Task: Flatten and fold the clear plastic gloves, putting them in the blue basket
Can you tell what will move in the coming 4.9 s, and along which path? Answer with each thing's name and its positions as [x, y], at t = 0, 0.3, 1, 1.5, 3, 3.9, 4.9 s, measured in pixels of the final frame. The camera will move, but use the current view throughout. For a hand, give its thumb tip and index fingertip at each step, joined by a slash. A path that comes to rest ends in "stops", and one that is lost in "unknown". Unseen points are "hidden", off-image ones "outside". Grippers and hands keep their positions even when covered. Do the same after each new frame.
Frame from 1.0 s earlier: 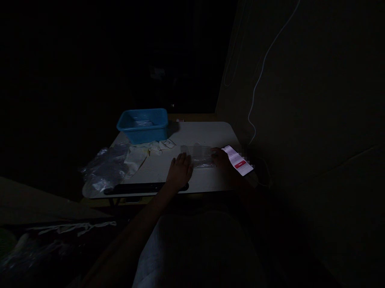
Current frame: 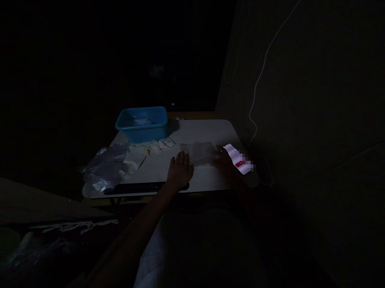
left hand: [191, 165]/[188, 154] [191, 165]/[187, 154] [191, 166]/[187, 155] [192, 165]/[186, 154] [187, 163]/[180, 155] [191, 154]/[188, 147] [190, 155]/[186, 146]
right hand: [213, 161]/[216, 146] [215, 161]/[216, 147] [198, 168]/[193, 157] [200, 171]/[203, 159] [200, 163]/[206, 151] [197, 168]/[206, 151] [196, 156]/[200, 147]

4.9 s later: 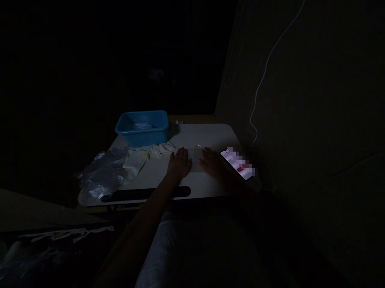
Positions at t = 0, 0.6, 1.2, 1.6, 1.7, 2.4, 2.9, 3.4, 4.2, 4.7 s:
right hand: [198, 161]/[201, 151] [198, 163]/[203, 151] [198, 164]/[203, 151] [198, 164]/[203, 151] [198, 164]/[204, 150] [198, 163]/[203, 151] [198, 163]/[204, 150] [199, 163]/[203, 150] [209, 162]/[208, 150] [207, 163]/[208, 152]

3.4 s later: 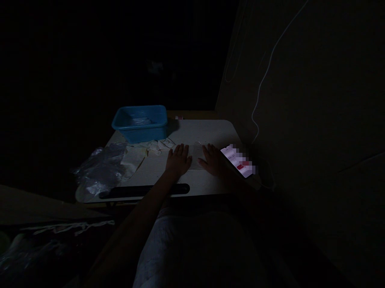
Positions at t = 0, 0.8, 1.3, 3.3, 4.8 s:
right hand: [198, 160]/[203, 146] [208, 159]/[208, 146] [207, 160]/[208, 148] [200, 157]/[200, 157] [205, 153]/[202, 153]

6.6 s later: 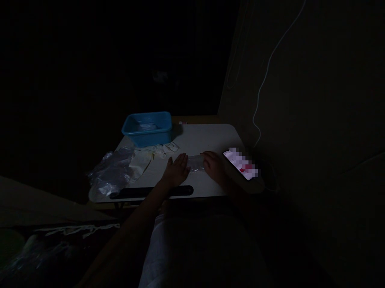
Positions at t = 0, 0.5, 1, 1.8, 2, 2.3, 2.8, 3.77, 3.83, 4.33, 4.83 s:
left hand: [188, 167]/[188, 157] [186, 169]/[188, 157] [188, 168]/[188, 157] [188, 168]/[188, 157] [188, 168]/[188, 157] [187, 168]/[187, 157] [188, 168]/[188, 157] [188, 168]/[188, 157] [188, 168]/[187, 157] [189, 168]/[188, 156] [182, 157]/[183, 153]
right hand: [204, 160]/[197, 154] [183, 169]/[185, 157] [193, 167]/[198, 156] [201, 162]/[210, 154] [208, 159]/[211, 151] [191, 167]/[189, 157] [196, 166]/[200, 156] [199, 155]/[200, 156] unknown

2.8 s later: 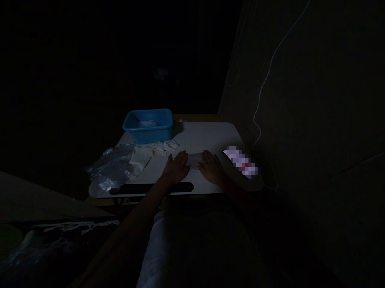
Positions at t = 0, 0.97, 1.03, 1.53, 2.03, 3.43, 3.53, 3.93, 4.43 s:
clear plastic glove: [195, 161] [197, 161] [196, 161] [197, 159] [196, 161] [195, 146] stops
left hand: [188, 165]/[188, 155] [188, 165]/[188, 155] [188, 165]/[188, 155] [189, 166]/[189, 154] [182, 154]/[184, 150] [192, 147]/[192, 148] stops
right hand: [196, 164]/[200, 154] [199, 153]/[201, 154] unknown

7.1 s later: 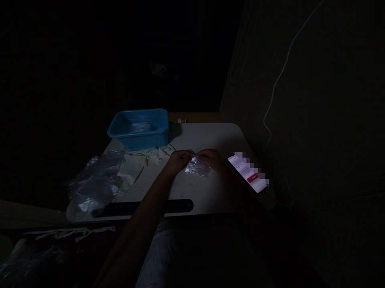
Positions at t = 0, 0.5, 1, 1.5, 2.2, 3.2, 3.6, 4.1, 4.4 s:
clear plastic glove: [197, 166] [196, 168] [191, 159] [192, 167] [195, 167] [200, 162] [199, 164] [199, 164] [195, 162]
left hand: [191, 157]/[193, 158] [191, 158]/[191, 159] [184, 151]/[184, 151] [189, 155]/[190, 156] [191, 158]/[192, 158] [191, 155]/[191, 156] [190, 156]/[189, 158] [193, 157]/[191, 160] [191, 153]/[189, 156]
right hand: [197, 157]/[196, 158] [195, 158]/[195, 160] [197, 156]/[197, 159] [198, 158]/[196, 160] [196, 157]/[196, 158] [203, 151]/[203, 153] [201, 152]/[200, 155] stops

